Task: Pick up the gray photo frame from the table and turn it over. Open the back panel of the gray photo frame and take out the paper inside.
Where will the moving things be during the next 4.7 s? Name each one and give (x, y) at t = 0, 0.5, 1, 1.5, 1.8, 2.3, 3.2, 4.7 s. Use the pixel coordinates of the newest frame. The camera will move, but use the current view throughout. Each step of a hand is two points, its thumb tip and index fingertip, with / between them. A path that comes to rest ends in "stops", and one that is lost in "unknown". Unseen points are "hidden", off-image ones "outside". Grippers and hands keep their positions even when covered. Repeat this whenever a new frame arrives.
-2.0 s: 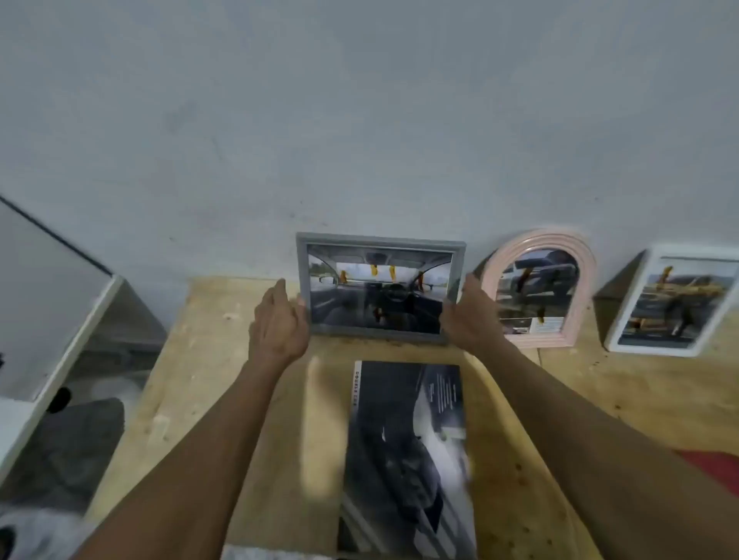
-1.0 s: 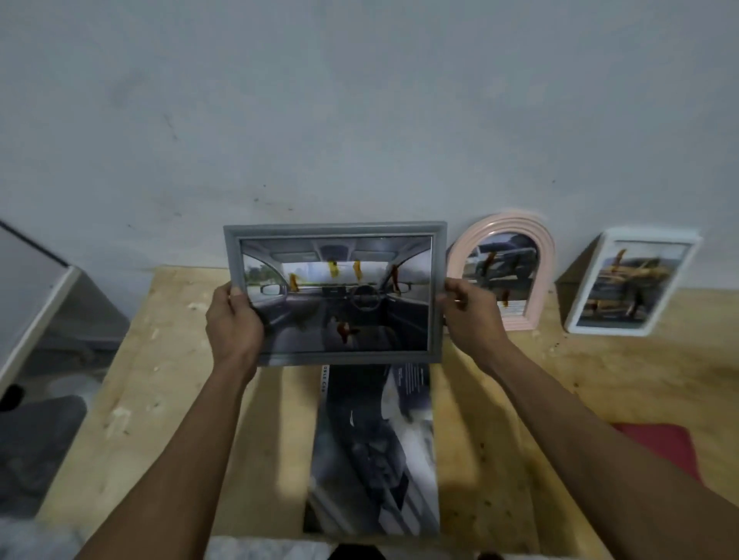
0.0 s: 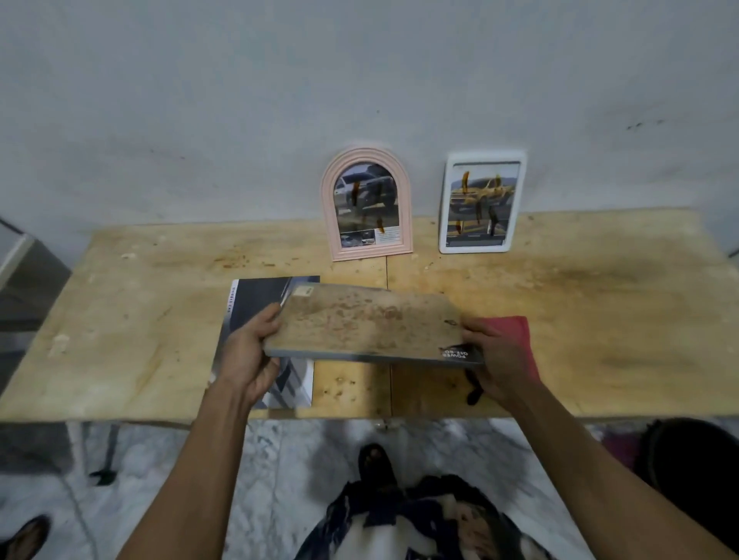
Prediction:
gray photo frame: (369, 330) (378, 355) (392, 354) (392, 354) (392, 354) (393, 355) (394, 353) (388, 355)
brown stained back panel: (369, 322) (379, 354) (393, 354) (392, 353) (393, 354) (394, 351) (403, 348) (488, 302)
left hand: (279, 324)/(284, 307) (298, 377)/(298, 349) (336, 369)/(317, 349) (362, 390)/(333, 342) (361, 390)/(334, 341) (361, 390)/(334, 342) (363, 387)/(323, 336) (424, 326)/(412, 303)
right hand: (464, 337)/(454, 327) (453, 361)/(453, 347) (460, 352)/(455, 348) (462, 368)/(463, 361) (462, 353)/(475, 356) (460, 345)/(457, 363) (466, 355)/(466, 362) (568, 304)/(581, 298)

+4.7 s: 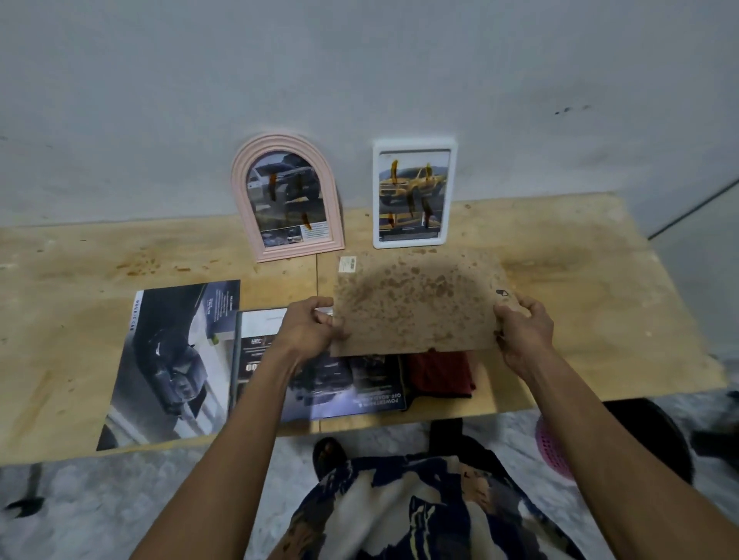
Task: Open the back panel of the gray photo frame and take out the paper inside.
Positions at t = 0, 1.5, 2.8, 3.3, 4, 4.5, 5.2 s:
brown stained back panel: (420, 301) (470, 287) stops
car brochure sheet with white strip and interior photo: (321, 367) (321, 367) (318, 364) (315, 361) (311, 353) (272, 333) (226, 400)
left hand: (347, 336)/(336, 310) (347, 339)/(332, 335) (250, 354)/(247, 353) (226, 351)/(234, 342) (241, 340)/(248, 344) (199, 353)/(206, 350) (131, 448)/(130, 438)
right hand: (495, 304)/(508, 296) (445, 310)/(442, 296) (353, 357)/(368, 344) (360, 357)/(374, 336) (357, 343)/(379, 333) (357, 309)/(363, 330) (271, 402)/(269, 388)

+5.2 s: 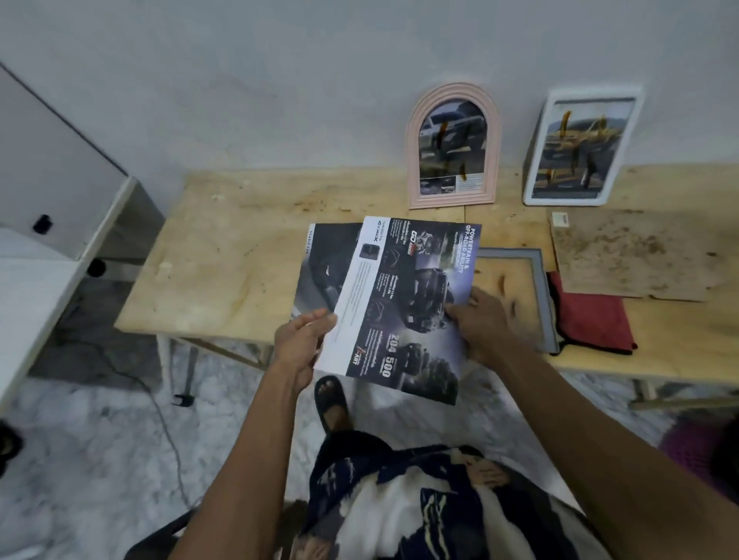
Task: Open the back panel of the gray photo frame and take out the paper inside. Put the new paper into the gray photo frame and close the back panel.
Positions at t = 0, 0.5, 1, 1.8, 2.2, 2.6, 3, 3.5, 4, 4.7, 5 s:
car brochure sheet with white strip and interior photo: (402, 306) (260, 277) (248, 278) stops
Hilux Travo brochure sheet: (329, 271) (329, 271) (329, 271) (329, 271) (329, 271) (325, 272) (329, 266) (325, 244) (377, 229) (436, 294) (480, 284)
left hand: (338, 323)/(333, 317) (205, 290)/(204, 281) (199, 286)/(195, 279) (203, 280)/(202, 282) (269, 268)/(262, 274) (298, 276)/(288, 280) (300, 268)/(299, 271) (290, 255)/(292, 258) (342, 270)/(341, 268) (381, 309)/(378, 299) (408, 305)/(391, 296)
right hand: (446, 310)/(443, 299) (300, 271)/(301, 262) (281, 272)/(285, 265) (281, 273)/(289, 262) (336, 278)/(346, 270) (328, 279)/(352, 283) (350, 279)/(375, 273) (377, 241)/(373, 249) (423, 265)/(425, 267) (522, 322)/(533, 309) (543, 319)/(547, 307)

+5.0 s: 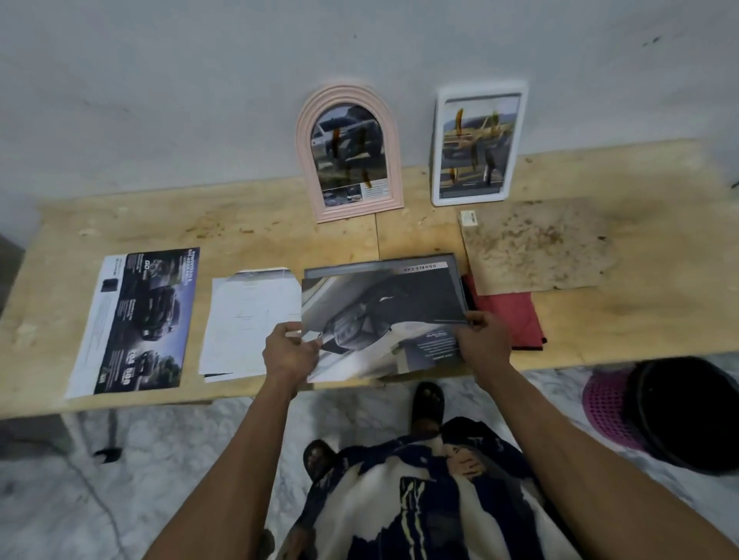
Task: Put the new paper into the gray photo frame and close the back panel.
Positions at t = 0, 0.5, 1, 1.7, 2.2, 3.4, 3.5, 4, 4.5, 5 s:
brown stained back panel: (539, 246) (539, 246) (539, 246) (539, 246) (532, 249) (465, 268) (442, 274) (419, 308) (430, 307) (412, 309)
Hilux Travo brochure sheet: (383, 321) (387, 312) (385, 313) (386, 314) (329, 307) stops
left hand: (322, 338)/(304, 330) (328, 336)/(314, 324) (347, 354)/(326, 321) (377, 310)/(341, 289) (502, 257)/(473, 249) (431, 267)/(404, 261) (400, 279)/(379, 272) (338, 315)/(325, 306) (327, 331)/(317, 316) (320, 333)/(312, 321)
right hand: (459, 332)/(463, 317) (464, 317)/(465, 315) (435, 340)/(438, 303) (476, 308)/(485, 290) (582, 260)/(594, 247) (540, 225)/(548, 236) (516, 232)/(522, 236) (470, 278)/(485, 272) (484, 275)/(506, 260) (459, 274)/(480, 270)

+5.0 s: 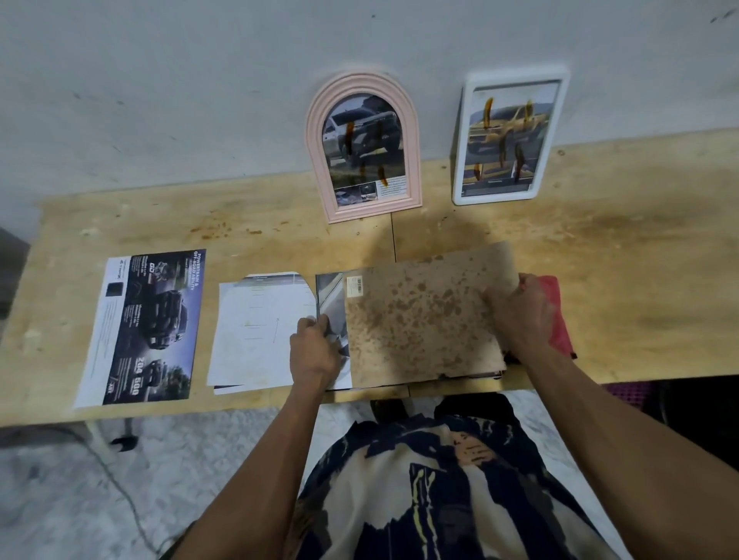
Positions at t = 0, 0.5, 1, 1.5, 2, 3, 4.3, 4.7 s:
gray photo frame: (402, 327) (401, 326) (405, 324) (404, 322) (404, 322) (404, 322) (377, 240) (380, 295)
brown stained back panel: (430, 316) (407, 322) (408, 323) (404, 321) (404, 318) (404, 322) hidden hidden
Hilux Travo brochure sheet: (333, 318) hidden hidden hidden hidden hidden (377, 241) (380, 294)
left hand: (333, 346)/(325, 331) (324, 335)/(329, 330) (360, 329)/(332, 305) (381, 333)/(347, 299) (378, 348)/(353, 300) (352, 357)/(333, 357) (229, 215)/(272, 242) (269, 271)/(286, 281)
right hand: (484, 285)/(507, 279) (468, 297)/(488, 306) (468, 299)/(486, 280) (427, 308)/(453, 273) (444, 352)/(442, 295) (482, 325)/(476, 330) (494, 183)/(491, 210) (467, 239)/(467, 244)

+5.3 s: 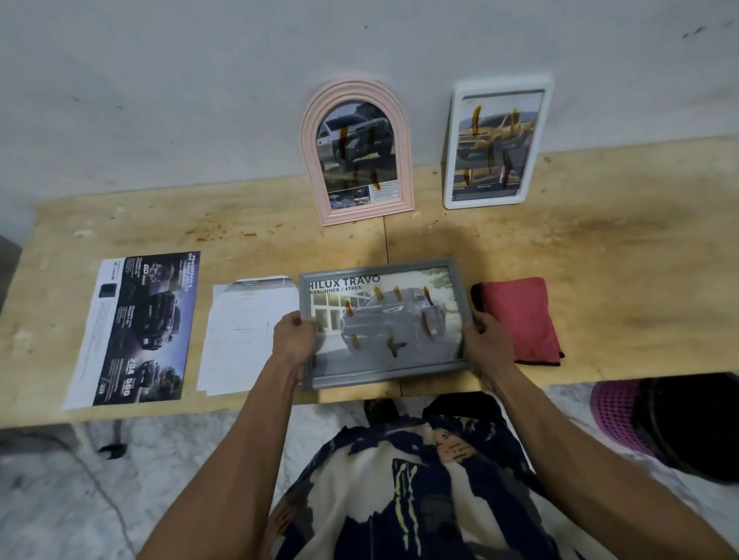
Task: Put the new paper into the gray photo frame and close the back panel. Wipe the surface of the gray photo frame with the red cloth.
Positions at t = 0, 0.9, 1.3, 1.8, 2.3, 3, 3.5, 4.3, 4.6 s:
red cloth: (518, 321) (517, 320) (510, 314) (507, 290) (446, 292) (431, 294) (378, 298) (343, 340) (353, 355)
left hand: (311, 322)/(318, 321) (326, 332)/(316, 329) (326, 331)/(317, 327) (320, 322)/(315, 321) (316, 318)/(304, 299) (316, 316)/(300, 295) (316, 315)/(300, 295) stops
right hand: (468, 325)/(471, 311) (492, 314)/(518, 294) (492, 311)/(517, 293) (521, 275)/(516, 281) (438, 283)/(456, 272) (412, 288)/(425, 273) (361, 296)/(373, 277) (333, 355)/(324, 333) (346, 381)/(337, 363)

